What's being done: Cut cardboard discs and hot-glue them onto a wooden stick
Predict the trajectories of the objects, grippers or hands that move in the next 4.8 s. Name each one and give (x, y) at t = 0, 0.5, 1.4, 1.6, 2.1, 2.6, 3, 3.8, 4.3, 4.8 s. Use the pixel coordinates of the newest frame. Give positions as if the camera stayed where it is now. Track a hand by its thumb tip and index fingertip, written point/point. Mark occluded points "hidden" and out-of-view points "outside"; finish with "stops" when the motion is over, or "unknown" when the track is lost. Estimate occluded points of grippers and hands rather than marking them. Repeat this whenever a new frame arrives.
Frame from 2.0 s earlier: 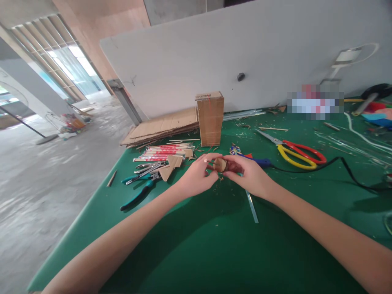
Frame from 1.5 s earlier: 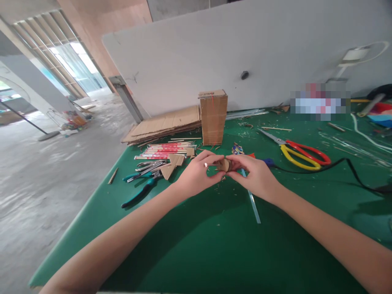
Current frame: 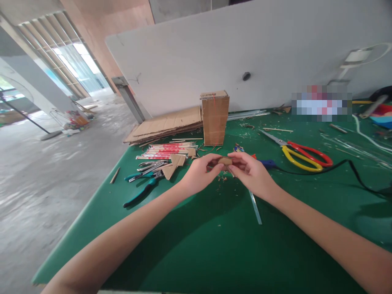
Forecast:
cardboard discs on a wooden stick: (225, 162) (229, 162) (228, 163) (227, 161) (216, 155) (202, 167) (212, 160) stops
blue hot glue gun: (253, 158) (253, 158) (253, 158) (253, 158) (242, 158) (244, 155) (258, 141) (254, 159) (249, 163) (249, 164)
left hand: (223, 166)/(225, 160) (225, 168)/(227, 158) (227, 167)/(226, 162) (226, 166)/(222, 157) (216, 153)/(218, 153) (208, 146)/(209, 154) (211, 169)/(211, 152) (205, 162)/(210, 159) (206, 164)/(210, 163) (206, 163)/(210, 163)
right hand: (229, 167)/(226, 158) (231, 163)/(227, 158) (230, 164)/(224, 165) (233, 160)/(230, 153) (245, 164)/(240, 152) (248, 160)/(247, 158) (247, 149)/(246, 149) (243, 168)/(246, 171) (240, 172)/(248, 176) (240, 173)/(247, 177)

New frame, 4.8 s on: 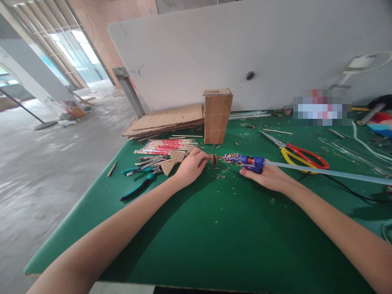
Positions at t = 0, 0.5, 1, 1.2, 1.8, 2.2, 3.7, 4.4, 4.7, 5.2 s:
right hand: (240, 171)/(246, 176) (239, 173)/(248, 178) (239, 173)/(253, 179) (239, 173)/(253, 180) (239, 172)/(250, 178) (238, 173)/(254, 179) (240, 173)/(251, 178) (239, 174)/(256, 180) (240, 173)/(238, 168) (240, 172)/(239, 150)

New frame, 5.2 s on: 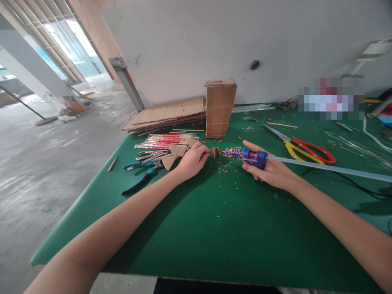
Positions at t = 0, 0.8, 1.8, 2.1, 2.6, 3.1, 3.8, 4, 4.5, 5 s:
right hand: (244, 166)/(242, 144) (243, 165)/(240, 144) (243, 166)/(238, 147) (243, 167)/(238, 146) (244, 168)/(238, 147) stops

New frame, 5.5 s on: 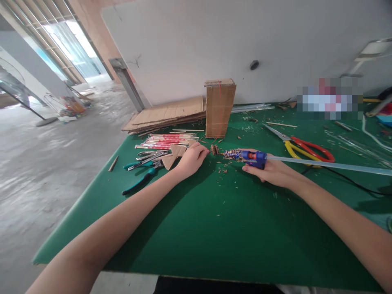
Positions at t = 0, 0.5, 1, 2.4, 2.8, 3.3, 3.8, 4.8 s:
right hand: (242, 166)/(239, 153) (242, 167)/(240, 155) (242, 166)/(240, 155) (242, 166)/(239, 151) (241, 168)/(236, 153) (241, 167)/(238, 166) stops

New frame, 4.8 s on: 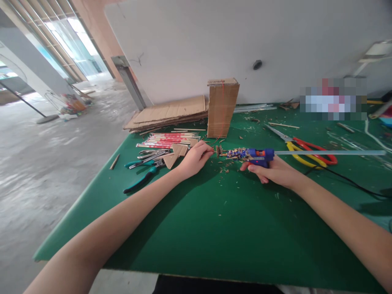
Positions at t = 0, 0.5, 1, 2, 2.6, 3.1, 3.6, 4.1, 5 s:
cardboard discs on a wooden stick: (219, 151) (219, 150) (219, 150) (219, 151) (219, 152) (219, 149) (219, 147) (221, 150) (225, 158)
left hand: (211, 152)/(213, 155) (211, 150)/(212, 155) (211, 150)/(211, 157) (213, 154)/(210, 164) (214, 154)/(212, 164) (213, 155)/(209, 157) (212, 150)/(207, 157) (212, 152)/(212, 158) (216, 156)/(216, 163)

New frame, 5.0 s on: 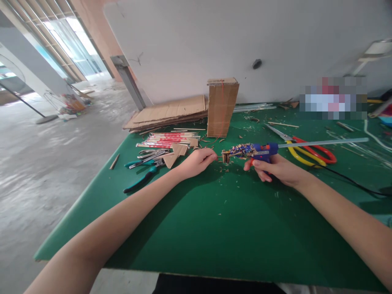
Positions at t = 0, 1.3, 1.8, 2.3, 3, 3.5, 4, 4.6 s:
left hand: (216, 156)/(216, 163) (215, 154)/(207, 164) (215, 158)/(207, 163) (216, 157)/(208, 165) (216, 159)/(207, 165) (216, 158)/(209, 166) stops
right hand: (250, 162)/(248, 167) (250, 163)/(255, 171) (249, 163)/(254, 170) (250, 163)/(251, 166) (249, 164)/(253, 168) (250, 163)/(245, 163) stops

